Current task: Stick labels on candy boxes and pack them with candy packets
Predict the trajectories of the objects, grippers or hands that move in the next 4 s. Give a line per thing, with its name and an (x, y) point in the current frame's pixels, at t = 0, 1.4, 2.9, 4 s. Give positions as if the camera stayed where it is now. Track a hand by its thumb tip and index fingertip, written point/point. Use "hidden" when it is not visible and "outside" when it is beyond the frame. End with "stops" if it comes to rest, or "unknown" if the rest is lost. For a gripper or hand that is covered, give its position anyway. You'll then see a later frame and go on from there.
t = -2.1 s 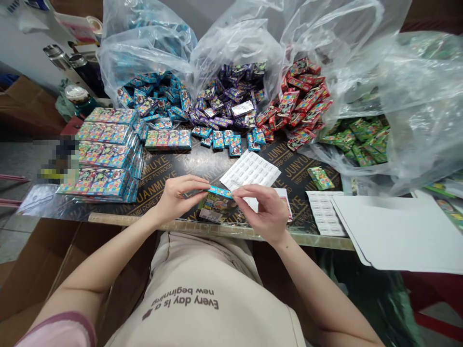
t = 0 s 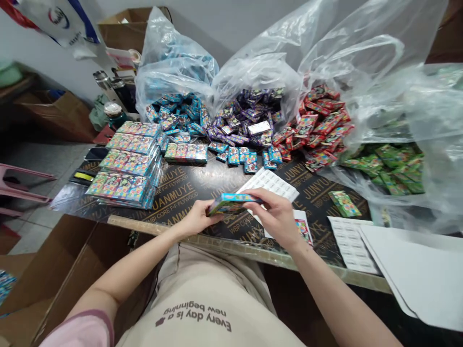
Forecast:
left hand: (223, 215)/(225, 204) (222, 237)/(226, 209) (217, 225)/(224, 209) (226, 219)/(224, 195)

